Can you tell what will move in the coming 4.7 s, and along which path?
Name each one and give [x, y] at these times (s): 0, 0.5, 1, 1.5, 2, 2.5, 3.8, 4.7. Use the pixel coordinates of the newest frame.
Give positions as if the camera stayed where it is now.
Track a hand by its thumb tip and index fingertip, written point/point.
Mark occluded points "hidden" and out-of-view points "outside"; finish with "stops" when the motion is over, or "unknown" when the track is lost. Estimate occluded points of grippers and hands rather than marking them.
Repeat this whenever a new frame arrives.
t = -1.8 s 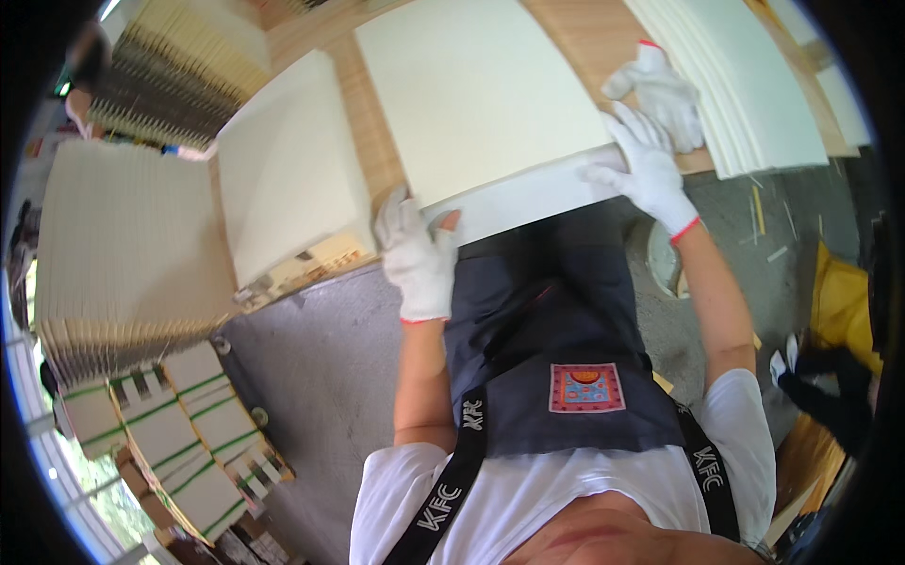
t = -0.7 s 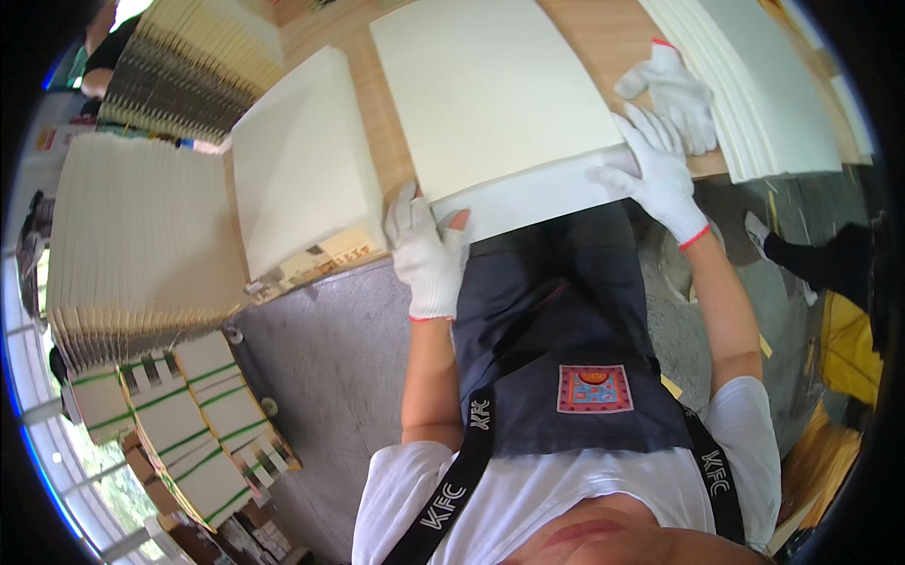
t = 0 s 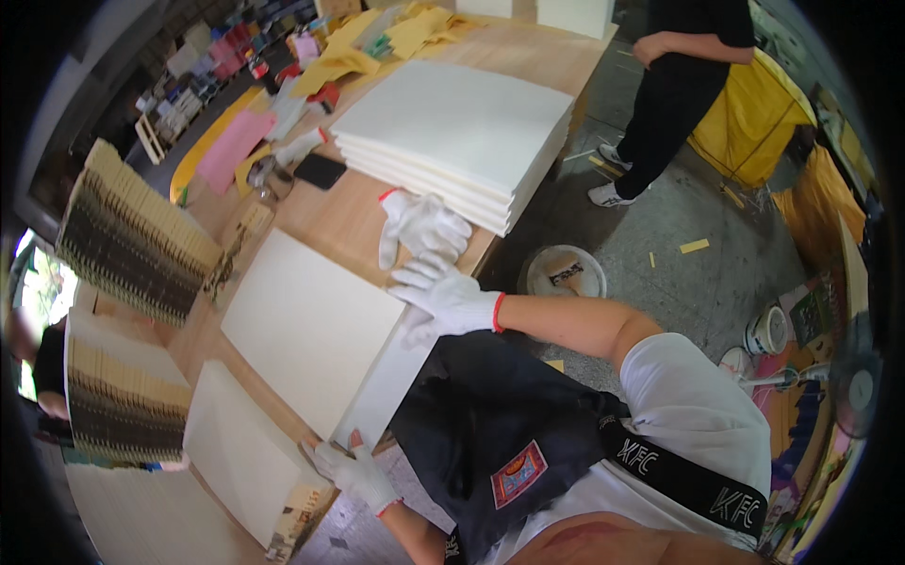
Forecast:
left hand: [349, 437]/[313, 436] [372, 433]/[336, 400] [373, 434]/[334, 389] [386, 434]/[339, 396] [358, 436]/[311, 433] [355, 435]/[308, 430] [361, 397]/[348, 402] [351, 385]/[340, 392]
right hand: [412, 343]/[394, 288] [405, 342]/[387, 290] [406, 342]/[390, 294] [411, 328]/[394, 277] [417, 327]/[397, 275] [415, 330]/[397, 273] [381, 338]/[389, 328] [379, 323]/[385, 324]

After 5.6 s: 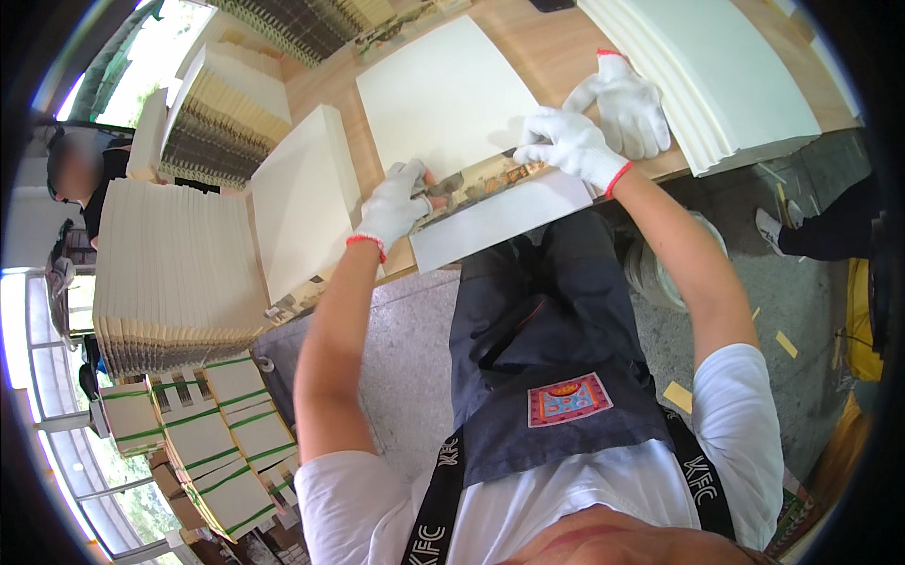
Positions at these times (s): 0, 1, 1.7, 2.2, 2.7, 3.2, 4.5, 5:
white paper pad with printed spine: [447, 107] [439, 102] [458, 98] [453, 110] [451, 116] [446, 109] [307, 212] [310, 208]
spare white glove with red cuff: [625, 102] [561, 191] [464, 239] [597, 161] [629, 121] stops
left hand: [440, 202]/[421, 179] [447, 192]/[515, 169] [467, 174]/[524, 161] [438, 189]/[524, 168] [473, 240]/[481, 212] [414, 191]/[418, 187] [285, 297]/[288, 301] [278, 286]/[247, 268]
right hand: [520, 160]/[535, 150] [569, 173]/[543, 163] [467, 227]/[450, 222] [608, 143]/[594, 133] [550, 160]/[531, 146] [541, 101]/[538, 92] [332, 200]/[372, 187] [332, 210]/[359, 185]

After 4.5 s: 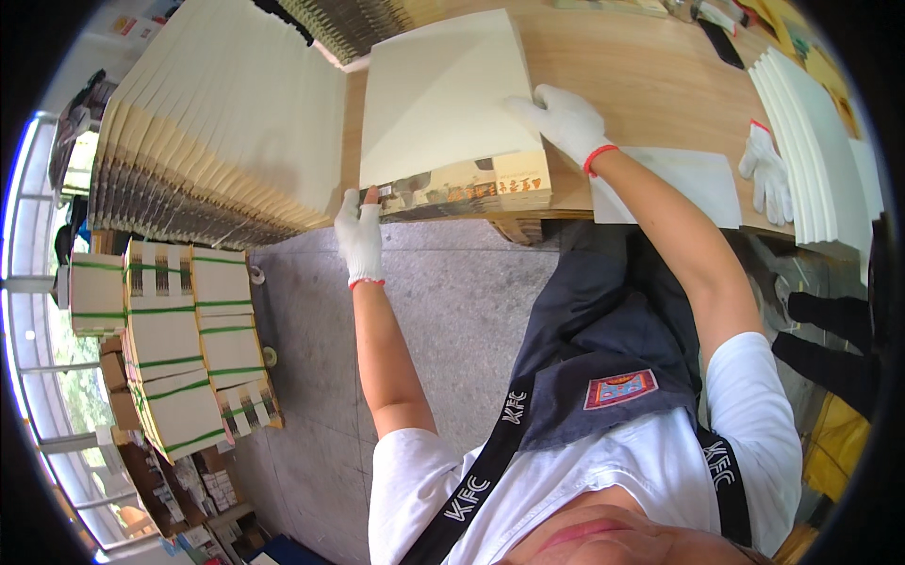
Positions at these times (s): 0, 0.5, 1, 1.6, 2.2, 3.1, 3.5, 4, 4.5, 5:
white paper pad with printed spine: [450, 107] [474, 102] [477, 94] stops
white paper pad with printed spine: [820, 148] [820, 148] [820, 148] [833, 167] [831, 166] [768, 124] [639, 107] [645, 112] stops
left hand: [372, 192]/[369, 200] [383, 173]/[355, 135] [800, 196]/[819, 183] [810, 194]/[822, 194] [811, 144]/[798, 151] [710, 72]/[705, 63] [562, 124]/[538, 108] [588, 204]/[560, 166] [590, 206]/[562, 178] [587, 203]/[564, 172]
right hand: [506, 106]/[537, 116] [518, 114]/[542, 106] [689, 279]/[683, 270] [812, 271]/[819, 257] [809, 246]/[825, 222] [831, 187]/[817, 171] [717, 138]/[708, 145] [711, 200]/[731, 166] stops

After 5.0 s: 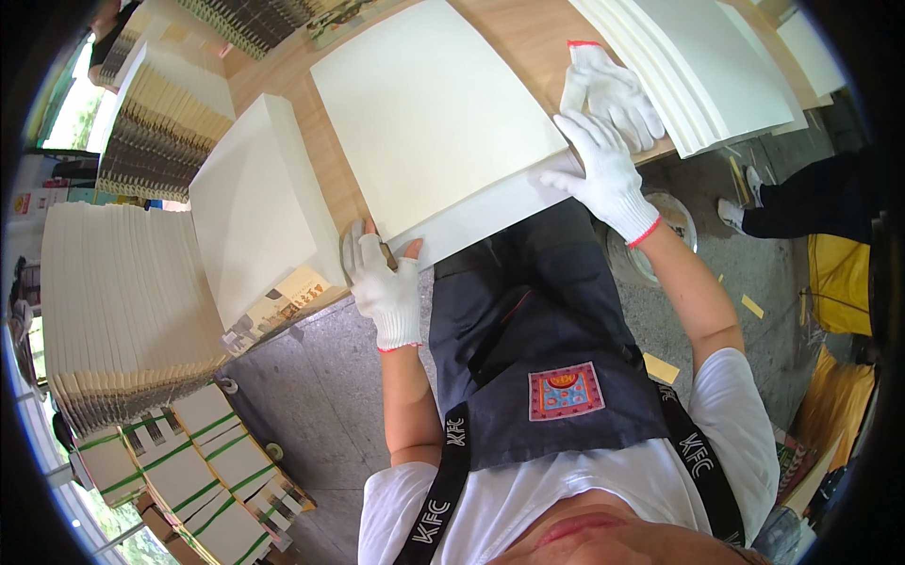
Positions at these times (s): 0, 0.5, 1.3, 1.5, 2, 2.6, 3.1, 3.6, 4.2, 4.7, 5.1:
left hand: [412, 244]/[374, 229] [380, 166]/[345, 166] [413, 244]/[373, 229] [412, 244]/[380, 234] [406, 244]/[379, 240] [414, 246]/[386, 236] [409, 248]/[379, 232] [411, 246]/[381, 232] [408, 244]/[382, 233] [405, 243]/[378, 230] [454, 248]/[426, 202]
right hand: [546, 171]/[562, 115] [506, 92]/[532, 63] [550, 153]/[562, 105] [550, 177]/[566, 121] [579, 54]/[577, 23] [545, 171]/[559, 112] [547, 172]/[555, 116] [543, 173]/[555, 111] stops

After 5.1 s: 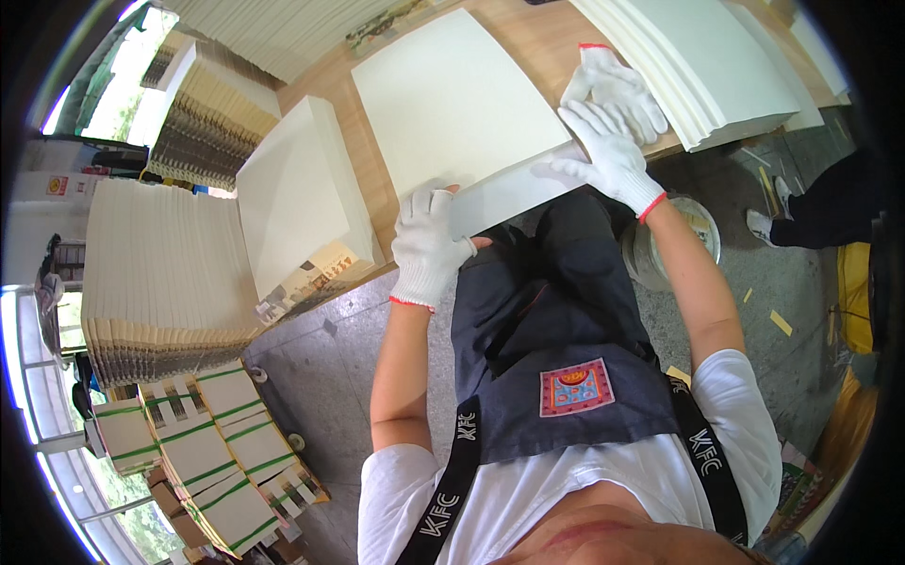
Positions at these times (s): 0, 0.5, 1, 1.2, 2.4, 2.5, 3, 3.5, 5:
spare white glove with red cuff: [617, 89] [617, 89] [617, 89] [617, 89] [617, 89] [617, 89] [617, 89] [617, 89] [485, 200]
left hand: [475, 236]/[450, 192] [467, 239]/[453, 185] [454, 228]/[454, 190] [453, 211]/[451, 189] [439, 188]/[425, 186] [438, 186]/[425, 186] [439, 185]/[424, 191] [437, 186]/[468, 136] [485, 165]/[508, 135]
right hand: [556, 165]/[566, 107] [560, 139]/[555, 109] [531, 143]/[541, 142] [520, 142]/[557, 140] [532, 131]/[529, 136] [531, 134]/[532, 134] [524, 142]/[540, 133] [521, 144]/[533, 130] [487, 198]/[477, 190]

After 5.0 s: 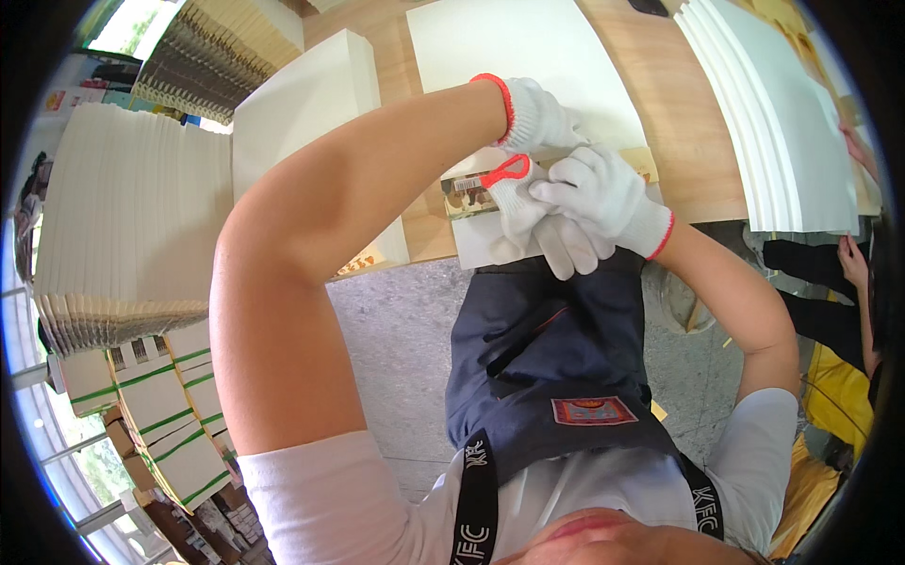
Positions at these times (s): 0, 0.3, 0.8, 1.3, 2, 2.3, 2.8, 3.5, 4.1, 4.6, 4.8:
white paper pad with printed spine: [523, 78] [540, 84] [553, 82] [547, 84] [503, 87] [284, 151] [292, 176] [313, 153] [353, 175] stops
white paper pad: [792, 120] [792, 120] [792, 120] [792, 120] [792, 120] [792, 120] [792, 120] [792, 120] [810, 147] [806, 136] [813, 151]
spare white glove with red cuff: [540, 215] [482, 225] [709, 167] stops
left hand: [547, 172]/[576, 143] [504, 163]/[572, 157] [562, 173]/[583, 154] [442, 189]/[449, 172] [435, 173]/[441, 165] [247, 271]/[238, 249] [258, 252]/[245, 239] [288, 137]/[245, 102] [726, 185]/[760, 176] [739, 156]/[753, 147] [776, 121]/[771, 125]
right hand: [542, 212]/[534, 200] [516, 213]/[508, 207] [631, 172]/[623, 147] [621, 174]/[594, 146] [627, 83]/[609, 73] [466, 92]/[459, 66] [341, 165]/[390, 132] [365, 168]/[389, 112] [640, 305]/[634, 262] [738, 277]/[740, 245] [774, 239]/[785, 213]

